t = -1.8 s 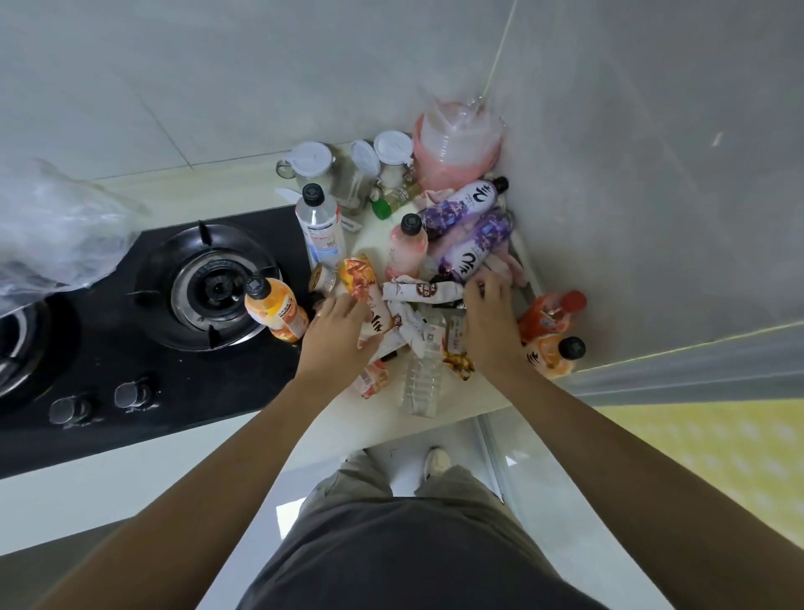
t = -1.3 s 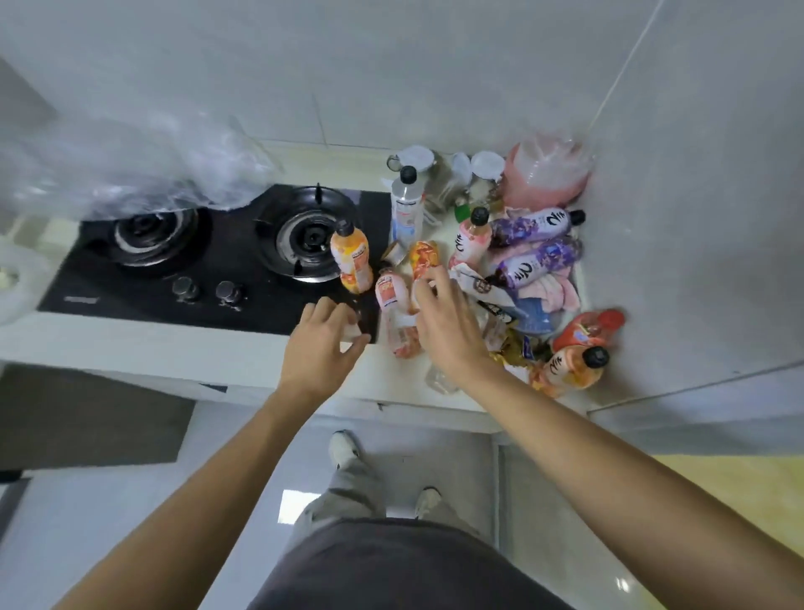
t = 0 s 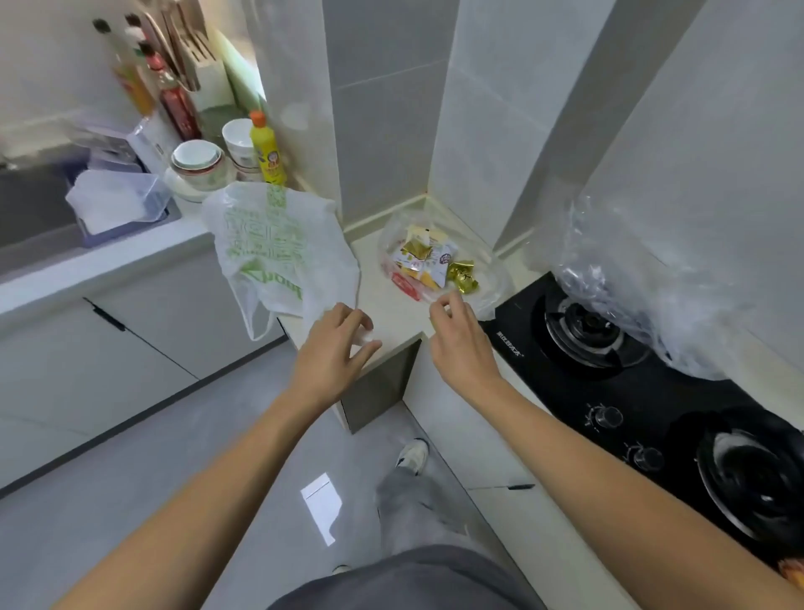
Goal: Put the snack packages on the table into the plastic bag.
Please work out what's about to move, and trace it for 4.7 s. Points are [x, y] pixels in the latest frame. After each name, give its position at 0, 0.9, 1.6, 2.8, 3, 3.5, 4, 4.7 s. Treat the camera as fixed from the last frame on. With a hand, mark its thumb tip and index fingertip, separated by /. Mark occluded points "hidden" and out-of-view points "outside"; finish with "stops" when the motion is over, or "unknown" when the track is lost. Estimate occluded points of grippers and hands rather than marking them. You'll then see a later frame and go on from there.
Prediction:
small clear snack packet: [363, 335] [410, 238] hidden hidden hidden hidden hidden hidden
small pale snack packet: [443, 299] [446, 235] hidden hidden hidden hidden hidden hidden
left hand: [379, 341]/[369, 334] [417, 243]/[415, 235] [435, 269]/[448, 246] outside outside outside outside outside
right hand: [449, 338]/[437, 321] [433, 252]/[445, 246] [474, 308]/[504, 293] outside outside outside outside outside

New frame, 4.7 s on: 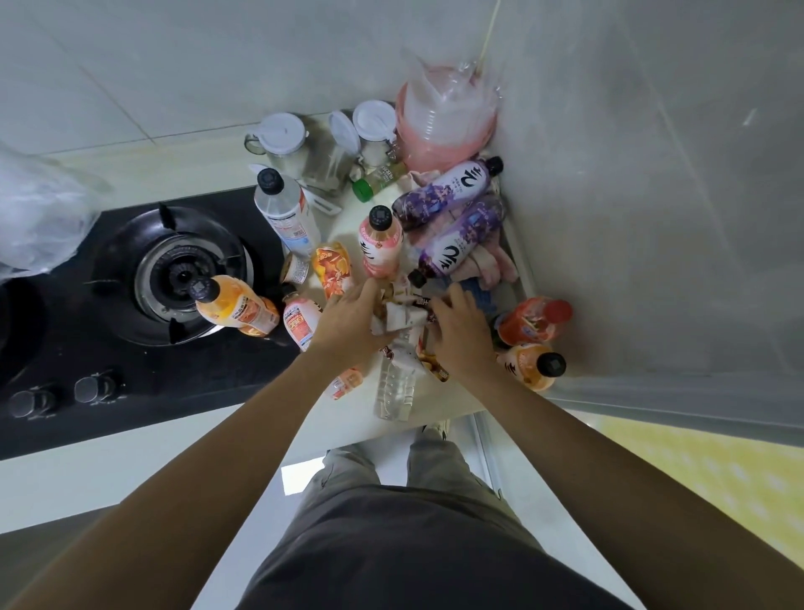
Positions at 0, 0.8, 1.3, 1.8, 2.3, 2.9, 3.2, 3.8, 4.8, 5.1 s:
white and yellow pastry packet: [382, 312] [382, 285] [229, 379] outside outside outside outside outside stops
white snack packet with dark red logo: [416, 302] [427, 283] [282, 342] outside outside outside outside outside stops
left hand: [401, 334]/[380, 299] [364, 308]/[357, 303] [226, 421]/[210, 418] outside outside outside outside outside outside [175, 490]/[173, 426]
right hand: [438, 332]/[434, 308] [432, 307]/[438, 315] [281, 373]/[284, 363] outside outside outside outside outside outside/[92, 548] [239, 485]/[277, 440]

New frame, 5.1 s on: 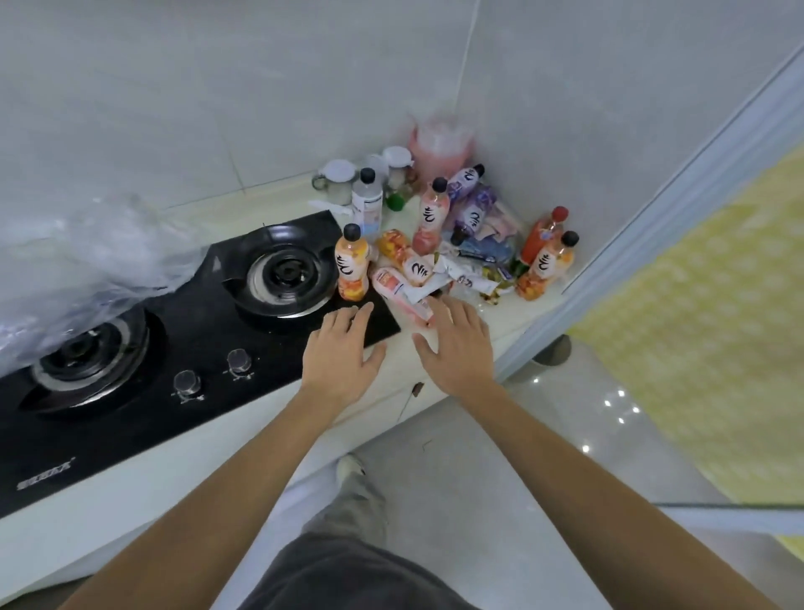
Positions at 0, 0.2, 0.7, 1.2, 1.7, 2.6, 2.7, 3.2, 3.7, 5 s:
slim white stick packet: [426, 288] [426, 288] [426, 288] [430, 268] [346, 343] outside outside outside outside hidden
white stick packet with red mark: [452, 269] [452, 269] [452, 269] [456, 246] [384, 303] outside outside outside outside hidden
left hand: [381, 343]/[365, 307] [407, 307]/[394, 281] [442, 280]/[426, 270] [444, 264]/[430, 268] [362, 348]/[360, 357] outside outside outside outside [429, 291]/[422, 269]
right hand: [419, 335]/[434, 302] [448, 304]/[463, 277] [457, 284]/[459, 264] [457, 258]/[458, 243] [378, 314]/[383, 300] outside outside outside outside [455, 286]/[468, 265]

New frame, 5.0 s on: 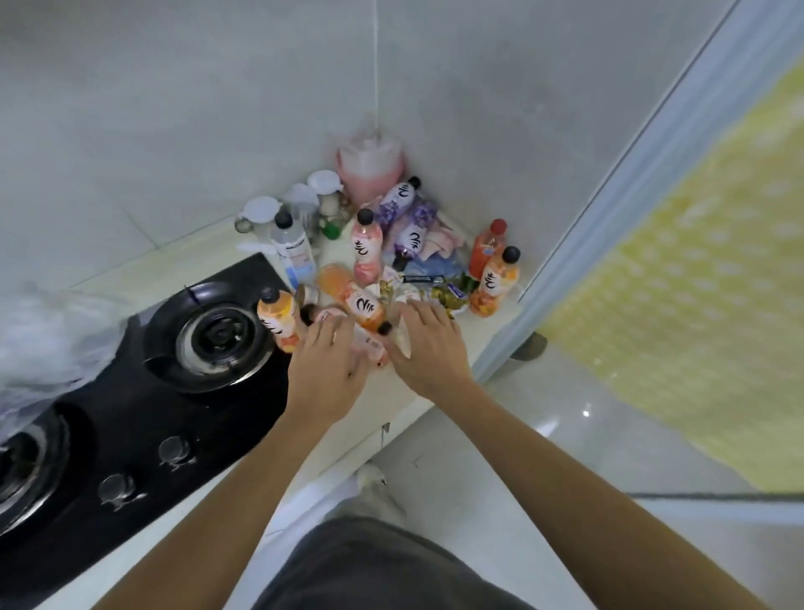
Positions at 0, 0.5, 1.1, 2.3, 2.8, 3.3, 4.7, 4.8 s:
small gold snack packet: hidden hidden hidden hidden [304, 341] outside hidden hidden
small white and yellow candy packet: hidden hidden hidden [416, 275] [335, 318] [156, 585] outside outside
left hand: [359, 352]/[350, 324] [404, 301]/[394, 286] [402, 277]/[385, 275] [391, 286]/[385, 262] [315, 347]/[301, 341] outside outside outside
right hand: [388, 340]/[400, 311] [444, 314]/[448, 289] [448, 325]/[440, 300] [432, 290]/[429, 274] [360, 318]/[338, 309] [190, 553]/[160, 569] outside outside

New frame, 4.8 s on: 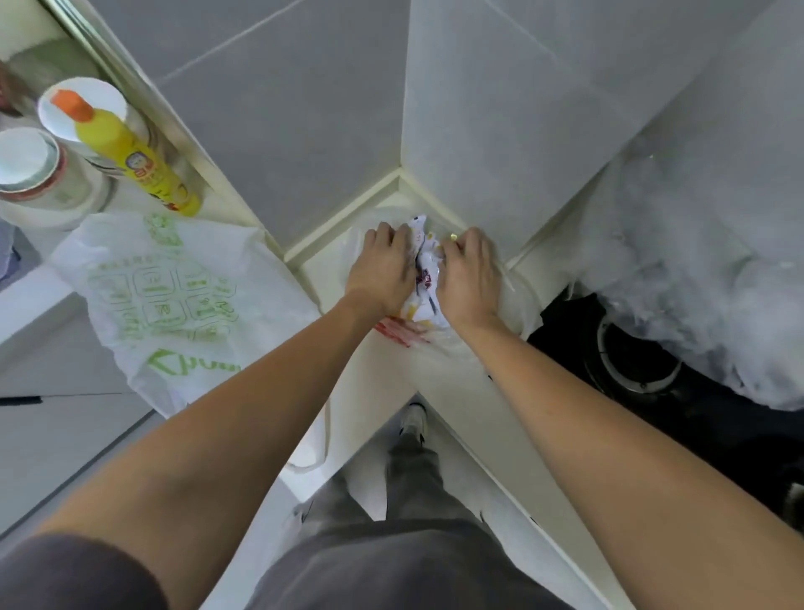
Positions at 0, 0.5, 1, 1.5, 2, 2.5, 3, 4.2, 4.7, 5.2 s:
clear plastic bag with red print: [436, 292] [436, 292] [434, 288] [428, 276] [424, 281] [429, 280] [421, 267] [428, 256] stops
left hand: [405, 263]/[404, 235] [371, 280]/[365, 261] [360, 260]/[353, 239] [330, 221]/[343, 208] [354, 274]/[334, 242] [339, 231]/[322, 244] [321, 207]/[307, 195] outside outside outside
right hand: [453, 271]/[449, 256] [450, 291]/[461, 259] [517, 337]/[537, 333] [531, 284]/[525, 294] [516, 285]/[512, 296] [529, 268]/[522, 275] [517, 253]/[534, 250] outside outside outside

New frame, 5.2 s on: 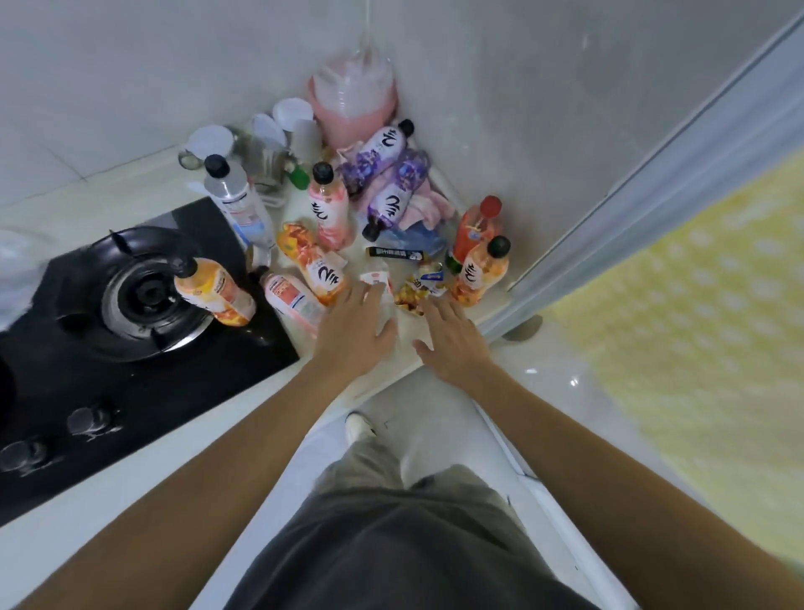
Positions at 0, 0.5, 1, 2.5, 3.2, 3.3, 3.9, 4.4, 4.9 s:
black stick packet: [394, 253] [409, 254] [394, 237] outside outside outside outside hidden hidden
yellow and white snack pouch: [410, 294] [410, 294] [415, 311] outside outside outside outside outside hidden
left hand: [391, 318]/[379, 285] [404, 269]/[399, 243] [389, 268]/[393, 257] outside outside outside outside outside outside
right hand: [415, 339]/[425, 296] [419, 335]/[416, 293] [425, 334]/[422, 310] outside outside outside outside outside outside

